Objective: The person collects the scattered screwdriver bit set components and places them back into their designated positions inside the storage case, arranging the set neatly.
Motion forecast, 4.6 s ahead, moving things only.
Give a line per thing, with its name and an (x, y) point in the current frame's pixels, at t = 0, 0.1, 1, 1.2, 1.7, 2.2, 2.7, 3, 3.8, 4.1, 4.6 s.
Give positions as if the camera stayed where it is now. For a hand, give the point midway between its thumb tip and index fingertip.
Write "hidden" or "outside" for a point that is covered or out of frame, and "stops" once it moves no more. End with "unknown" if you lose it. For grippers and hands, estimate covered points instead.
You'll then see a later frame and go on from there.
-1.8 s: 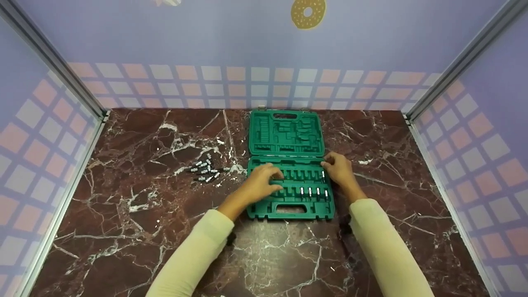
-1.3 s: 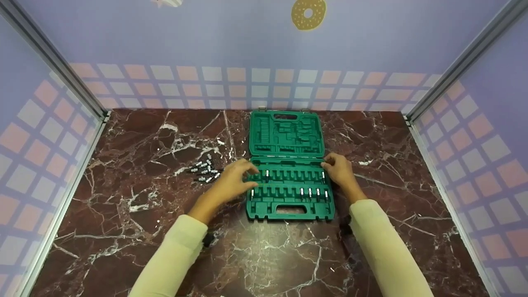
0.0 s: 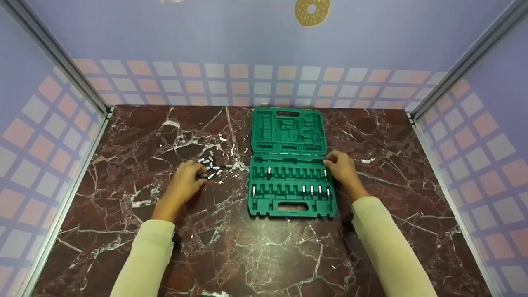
silver and black socket bit: (201, 177) (201, 177) (202, 174) (205, 174) (218, 172) (237, 172) (260, 169) (274, 173) (293, 182) (296, 183) (296, 187)
left hand: (203, 174) (203, 173) (201, 170) (203, 169) (217, 168) (236, 169) (259, 167) (273, 170) (292, 179) (294, 180) (295, 183)

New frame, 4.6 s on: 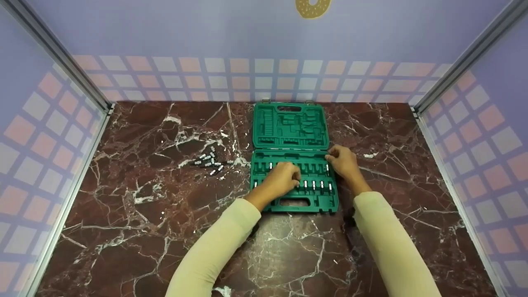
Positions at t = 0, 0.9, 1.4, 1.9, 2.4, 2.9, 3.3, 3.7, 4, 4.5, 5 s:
left hand: (297, 178) (298, 175) (296, 175) (287, 171) (263, 168) (235, 167) (215, 165) (199, 163) (196, 162) stops

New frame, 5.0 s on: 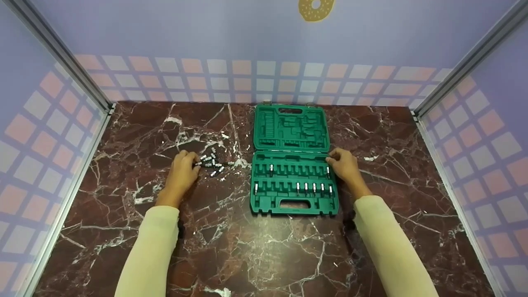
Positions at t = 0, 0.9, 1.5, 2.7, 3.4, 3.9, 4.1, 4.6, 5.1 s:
silver and black socket bit: (197, 164) (195, 163) (207, 165) (265, 175) (287, 181) (290, 184) stops
left hand: (196, 161) (194, 159) (207, 160) (263, 172) (286, 178) stops

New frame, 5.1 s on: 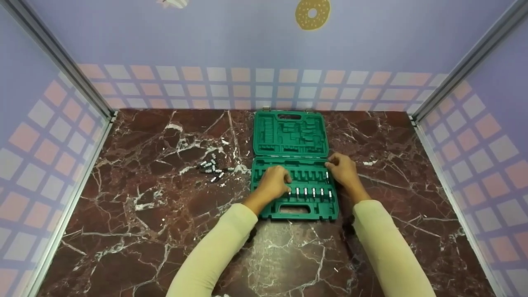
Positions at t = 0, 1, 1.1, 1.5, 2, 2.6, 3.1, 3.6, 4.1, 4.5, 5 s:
left hand: (289, 183) (283, 179) (279, 178) (260, 173) (233, 166) (207, 160) (200, 158) (200, 159) stops

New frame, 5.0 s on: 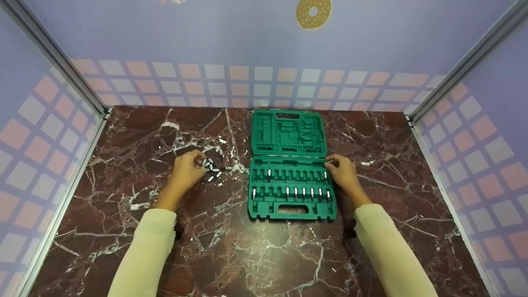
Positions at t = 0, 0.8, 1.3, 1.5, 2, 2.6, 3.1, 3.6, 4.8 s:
silver and black socket bit: (204, 163) (222, 169) (240, 174) (248, 176) (266, 182) (278, 187) (280, 189) stops
left hand: (201, 160) (221, 166) (240, 170) (248, 173) (264, 180) (277, 184) (280, 186) (279, 183) (272, 169)

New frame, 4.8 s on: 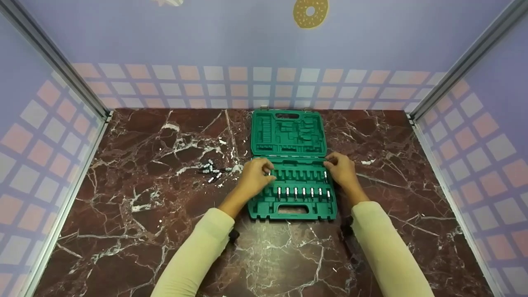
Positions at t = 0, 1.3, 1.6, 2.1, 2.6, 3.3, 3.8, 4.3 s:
silver and black socket bit: hidden (249, 163) (250, 163) (248, 163) (245, 161) (247, 165) (256, 172) (265, 183)
left hand: (271, 170) (246, 159) (246, 159) (246, 159) (242, 158) (246, 161) (254, 169) (262, 180)

